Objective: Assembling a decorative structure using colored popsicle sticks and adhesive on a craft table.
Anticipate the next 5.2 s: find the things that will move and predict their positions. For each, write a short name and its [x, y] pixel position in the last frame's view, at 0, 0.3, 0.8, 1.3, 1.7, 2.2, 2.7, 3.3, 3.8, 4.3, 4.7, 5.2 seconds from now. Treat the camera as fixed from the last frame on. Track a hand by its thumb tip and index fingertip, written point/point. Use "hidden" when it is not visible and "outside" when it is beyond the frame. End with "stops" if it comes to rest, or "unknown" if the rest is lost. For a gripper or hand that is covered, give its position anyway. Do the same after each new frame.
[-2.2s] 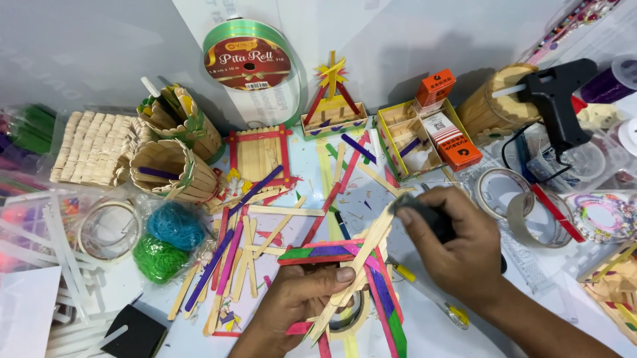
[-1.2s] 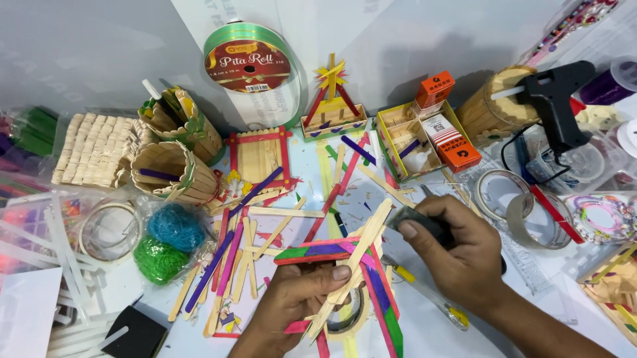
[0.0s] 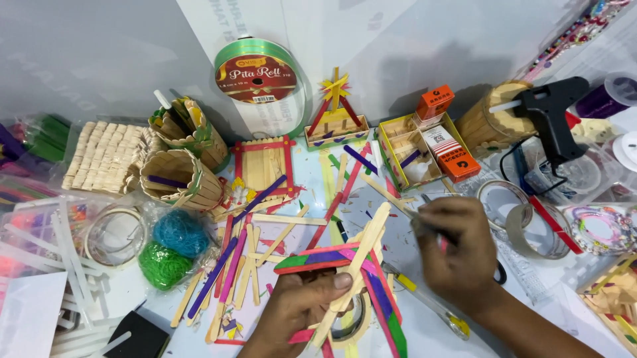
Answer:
colorful popsicle stick airplane: [352, 272] [362, 276] [366, 278] [369, 279] [371, 280] [369, 282] [368, 280] [371, 283] stops
folded dark sandpaper: [426, 228] [412, 220] [420, 228] [419, 232] [424, 222] [444, 212] [416, 228] [421, 218] [416, 219] [440, 209] [425, 212] [433, 217]
left hand: [348, 274]/[352, 272] [360, 276]/[349, 278] [366, 285]/[375, 260] [373, 289]/[353, 302] [376, 288]/[350, 300] [372, 292]/[345, 303] [369, 292]/[352, 297] [370, 288]/[365, 291] [373, 292]/[362, 299] [370, 292]/[364, 284] [375, 294]/[357, 294] [375, 291]/[359, 298]
right hand: [418, 225]/[423, 216] [421, 217]/[421, 223] [405, 233]/[404, 233] [403, 239]/[403, 239] [411, 225]/[415, 221] [435, 211]/[437, 213] [410, 229]/[409, 241] [412, 222]/[406, 228] [410, 228]/[408, 241] [447, 204]/[443, 228] [431, 204]/[426, 228] [439, 215]/[437, 237]

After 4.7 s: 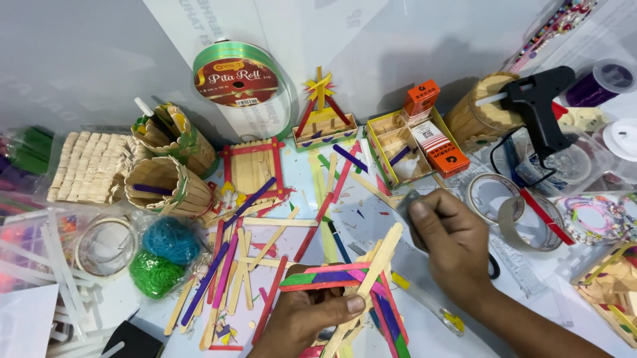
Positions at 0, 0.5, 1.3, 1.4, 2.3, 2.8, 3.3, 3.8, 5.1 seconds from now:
folded dark sandpaper: [411, 213] [418, 218] [427, 212] [420, 217] [398, 247] [399, 251] [423, 196] [411, 204] [418, 197]
left hand: [364, 297]/[346, 298] [363, 294]/[347, 301] [377, 298]/[360, 309] [375, 295]/[376, 288] [368, 294]/[372, 260] [363, 292]/[362, 253] [365, 290]/[355, 250] [364, 287]/[355, 251] [367, 295]/[368, 293]
right hand: [416, 205]/[412, 228] [424, 215]/[423, 238] [432, 209]/[439, 235] [421, 217]/[429, 238] [383, 250]/[398, 266] [381, 251]/[401, 265] [431, 210]/[422, 187] [413, 212]/[403, 187] [426, 205]/[410, 179]

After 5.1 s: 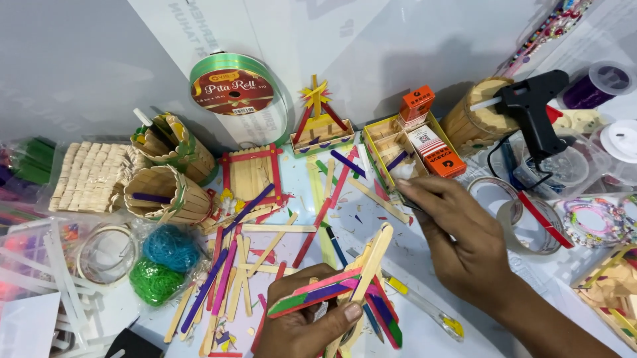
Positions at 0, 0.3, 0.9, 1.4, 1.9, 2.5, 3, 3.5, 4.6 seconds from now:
colorful popsicle stick airplane: [358, 290] [356, 286] [347, 283] [350, 283] [350, 286] stops
folded dark sandpaper: [412, 202] [404, 221] [398, 232] [405, 204] [398, 218] [407, 229] [395, 217] [405, 207] [406, 217]
left hand: [363, 300]/[365, 298] [363, 294]/[361, 281] [359, 289]/[353, 253] [359, 289]/[352, 253] [359, 292]/[351, 256] [360, 290]/[352, 256] [360, 290]/[352, 254] [359, 289]/[353, 257] [353, 287]/[348, 258]
right hand: [420, 210]/[404, 185] [408, 232]/[380, 208] [398, 243]/[376, 220] [411, 216]/[399, 183] [401, 230]/[386, 203] [403, 241]/[385, 215] [403, 232]/[378, 206] [416, 216]/[387, 194] [417, 230]/[392, 211]

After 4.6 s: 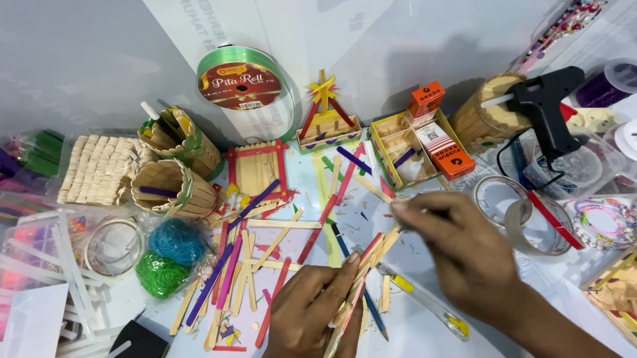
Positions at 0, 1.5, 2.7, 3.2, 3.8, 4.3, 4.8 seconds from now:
colorful popsicle stick airplane: [357, 285] [360, 288] [364, 294] [333, 262] [263, 239] [250, 252] [256, 256]
folded dark sandpaper: [414, 215] [425, 203] [420, 227] [423, 214] [355, 264] [352, 279] [352, 285]
left hand: [358, 284]/[354, 255] [363, 295]/[357, 298] [368, 302]/[354, 307] [276, 263]/[323, 239] [319, 257]/[320, 229] [301, 272]/[303, 244] [311, 271]/[313, 254]
right hand: [424, 228]/[399, 208] [424, 210]/[408, 207] [417, 240]/[393, 214] [400, 233]/[403, 202] [334, 269]/[332, 251] [353, 286]/[342, 254] [347, 295]/[342, 263]

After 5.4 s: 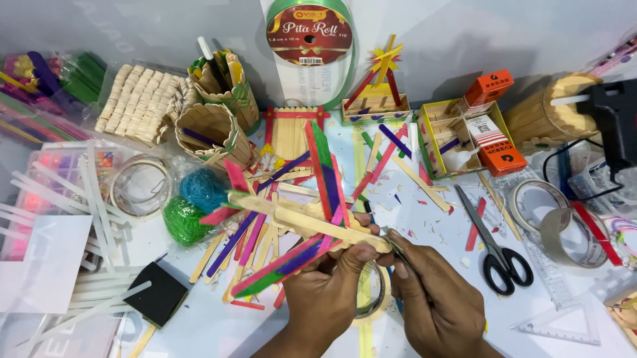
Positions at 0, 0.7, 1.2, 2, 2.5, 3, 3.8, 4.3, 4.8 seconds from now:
folded dark sandpaper: [403, 256] [401, 256] [402, 257] [404, 255] [421, 255] [407, 257] [429, 254] [410, 251] [407, 249]
left hand: [369, 245]/[364, 223] [362, 240]/[365, 229] [369, 241]/[370, 230] [372, 242]/[375, 232] [370, 239]/[366, 220] [365, 240]/[361, 224] [366, 239]/[363, 223] [365, 238]/[361, 221] [366, 239]/[369, 240]
right hand: [402, 265]/[397, 232] [401, 270]/[394, 235] [401, 269]/[397, 235] [402, 265]/[397, 231] [417, 260]/[417, 237] [404, 264]/[405, 236] [419, 260]/[424, 234] [399, 263]/[414, 231] [401, 254]/[412, 249]

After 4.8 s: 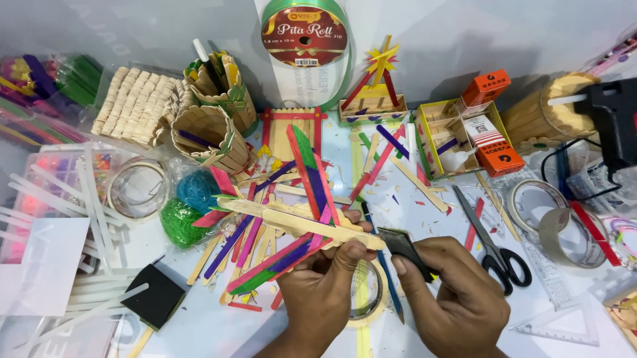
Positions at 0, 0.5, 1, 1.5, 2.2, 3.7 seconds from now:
colorful popsicle stick airplane: [302, 223] [302, 221] [309, 220] [306, 223] [307, 228] [314, 213]
folded dark sandpaper: [403, 251] [398, 255] [399, 253] [398, 252] [399, 251] [427, 247]
left hand: [361, 240]/[365, 241] [363, 241]/[361, 231] [368, 243]/[367, 243] [366, 244]/[360, 231] [367, 246]/[359, 225] [362, 237]/[368, 225]
right hand: [397, 255]/[407, 251] [393, 260]/[401, 250] [394, 259]/[404, 245] [393, 258]/[403, 246] [395, 257]/[405, 247] [418, 245]/[434, 245]

